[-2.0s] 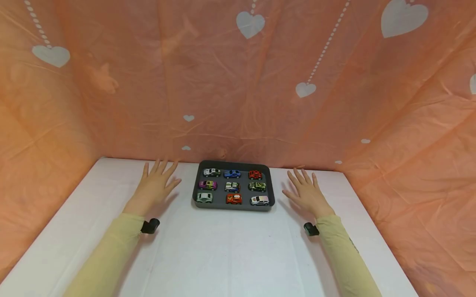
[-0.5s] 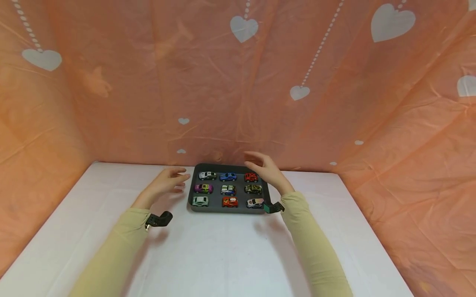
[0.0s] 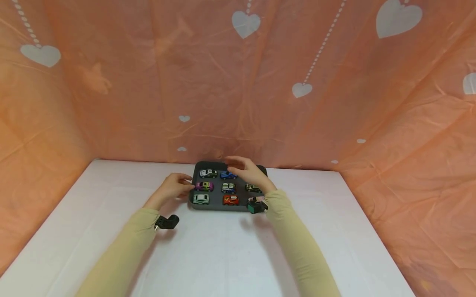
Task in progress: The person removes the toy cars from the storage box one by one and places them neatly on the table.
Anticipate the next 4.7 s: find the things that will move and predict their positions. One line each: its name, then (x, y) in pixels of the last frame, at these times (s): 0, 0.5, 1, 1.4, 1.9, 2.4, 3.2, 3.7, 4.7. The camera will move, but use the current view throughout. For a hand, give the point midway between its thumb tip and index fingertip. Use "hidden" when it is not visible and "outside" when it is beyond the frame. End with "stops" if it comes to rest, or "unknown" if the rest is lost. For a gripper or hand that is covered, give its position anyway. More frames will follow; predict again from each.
white and green toy police car: (208, 173) (208, 173) (208, 173) (208, 173) (208, 173) (208, 173) (205, 176) (206, 175) (218, 169)
right hand: (223, 164) (216, 167) (208, 168) (208, 169) (208, 171) (205, 172) (203, 175) (204, 175) (216, 170)

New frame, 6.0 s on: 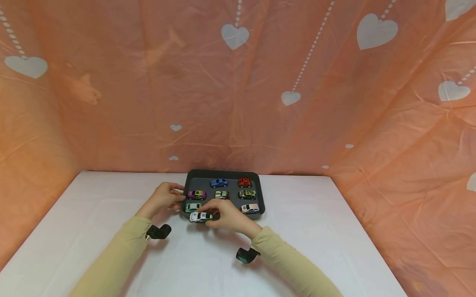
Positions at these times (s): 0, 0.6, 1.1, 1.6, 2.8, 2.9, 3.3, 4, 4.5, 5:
white and green toy police car: (201, 217) (194, 232) stops
right hand: (199, 218) (193, 232) (194, 236) (194, 234) (199, 193) (199, 192) (198, 190) (194, 192) stops

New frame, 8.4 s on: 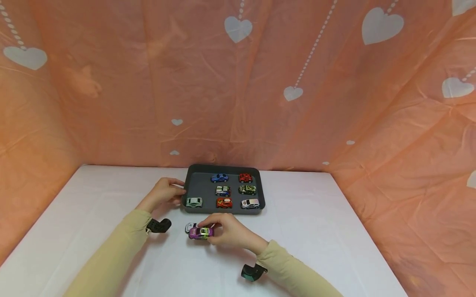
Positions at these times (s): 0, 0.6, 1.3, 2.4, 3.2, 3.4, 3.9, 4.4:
purple and yellow toy car: (201, 233) (198, 243) stops
right hand: (200, 234) (196, 244) (195, 245) (198, 236) (201, 197) (199, 193) (195, 192) (193, 196)

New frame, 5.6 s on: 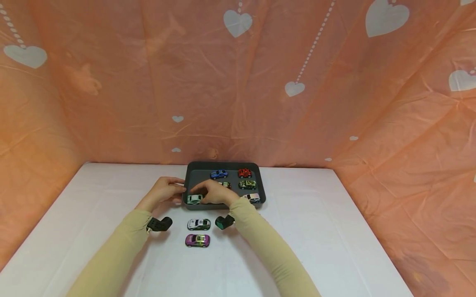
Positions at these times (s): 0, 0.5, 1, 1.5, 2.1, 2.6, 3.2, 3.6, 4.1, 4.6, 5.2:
pale mint green toy car: (195, 199) (195, 199) (196, 199) (200, 195) (206, 202) (205, 227) (202, 249) (202, 260) stops
right hand: (192, 199) (192, 200) (192, 199) (196, 195) (202, 202) (203, 227) (202, 248) (199, 261) stops

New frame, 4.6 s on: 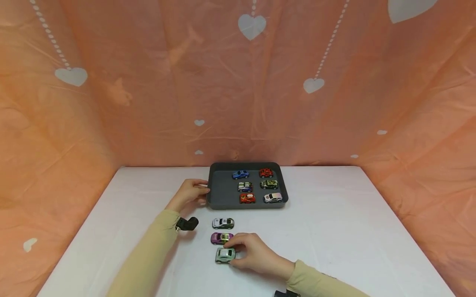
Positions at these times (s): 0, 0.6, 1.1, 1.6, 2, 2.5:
right hand: (225, 256) (224, 258) (227, 257) (227, 255) (228, 249) (238, 213)

